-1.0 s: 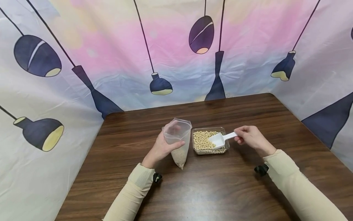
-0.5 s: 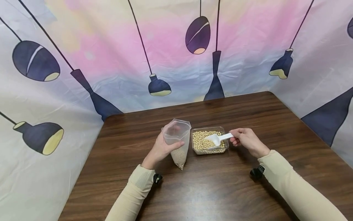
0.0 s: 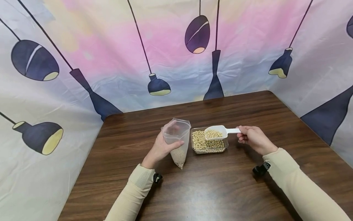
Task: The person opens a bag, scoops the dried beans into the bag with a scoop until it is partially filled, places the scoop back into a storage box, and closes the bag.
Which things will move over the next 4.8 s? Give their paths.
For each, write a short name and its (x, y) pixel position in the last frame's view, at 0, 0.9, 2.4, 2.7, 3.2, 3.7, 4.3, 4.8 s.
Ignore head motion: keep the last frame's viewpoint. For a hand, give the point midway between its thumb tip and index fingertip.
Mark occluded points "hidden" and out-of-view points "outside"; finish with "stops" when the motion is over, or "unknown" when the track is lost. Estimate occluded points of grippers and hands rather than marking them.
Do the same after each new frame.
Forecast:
white plastic scoop: (220, 132) (207, 109) (194, 112) (215, 121) (219, 129) (218, 131) (213, 136) (215, 130)
right hand: (234, 129) (227, 104) (213, 100) (218, 110) (217, 120) (226, 119) (222, 126) (227, 124)

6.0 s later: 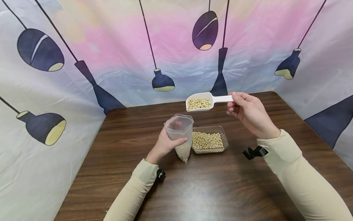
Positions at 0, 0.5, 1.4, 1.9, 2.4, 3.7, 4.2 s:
white plastic scoop: (205, 101) (201, 101) (200, 100) (207, 104) (221, 134) (215, 138) (218, 129)
right hand: (226, 94) (223, 93) (222, 90) (220, 97) (219, 123) (226, 132) (234, 125)

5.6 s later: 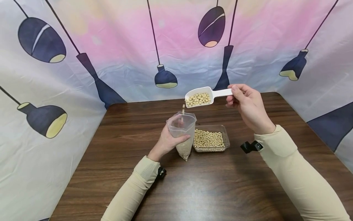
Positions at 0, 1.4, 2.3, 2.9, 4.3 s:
white plastic scoop: (204, 96) (211, 104) (220, 137) (214, 139) (224, 119)
right hand: (226, 87) (220, 96) (226, 123) (223, 133) (241, 117)

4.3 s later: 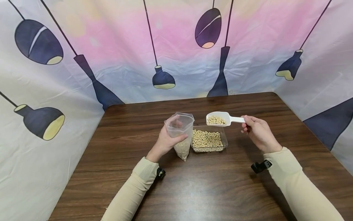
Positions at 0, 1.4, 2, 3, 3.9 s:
white plastic scoop: (222, 119) (200, 102) (200, 102) (223, 127) (211, 135)
right hand: (238, 117) (222, 97) (222, 95) (224, 116) (220, 128)

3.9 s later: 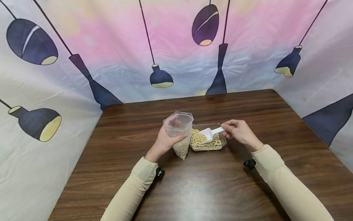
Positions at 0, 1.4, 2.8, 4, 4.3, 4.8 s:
white plastic scoop: (210, 134) (216, 117) (201, 97) (198, 103) (213, 116) (219, 134)
right hand: (218, 127) (231, 114) (224, 88) (216, 95) (215, 106) (214, 121)

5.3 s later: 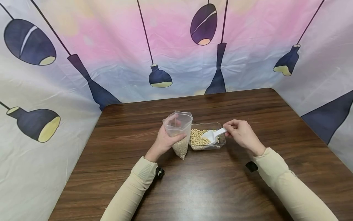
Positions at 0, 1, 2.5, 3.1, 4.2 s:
white plastic scoop: (212, 136) (210, 128) (194, 94) (196, 94) (219, 119)
right hand: (220, 127) (225, 124) (217, 87) (218, 85) (224, 105)

